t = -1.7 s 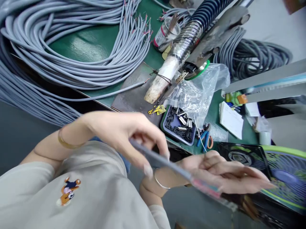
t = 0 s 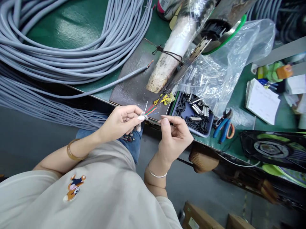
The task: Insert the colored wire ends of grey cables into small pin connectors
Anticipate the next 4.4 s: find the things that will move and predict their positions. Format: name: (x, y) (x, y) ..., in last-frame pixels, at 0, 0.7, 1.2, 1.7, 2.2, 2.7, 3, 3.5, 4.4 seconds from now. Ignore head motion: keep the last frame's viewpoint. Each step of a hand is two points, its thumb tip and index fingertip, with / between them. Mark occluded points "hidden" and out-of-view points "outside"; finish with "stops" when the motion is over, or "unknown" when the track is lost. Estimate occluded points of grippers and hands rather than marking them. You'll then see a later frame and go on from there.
right hand: (162, 118)/(158, 119) (152, 118)/(152, 122) (149, 121)/(147, 120) (151, 120)/(150, 120) (151, 120)/(150, 121) (145, 128)/(144, 126) (147, 126)/(147, 125) (149, 123)/(149, 123) (151, 122)/(148, 124)

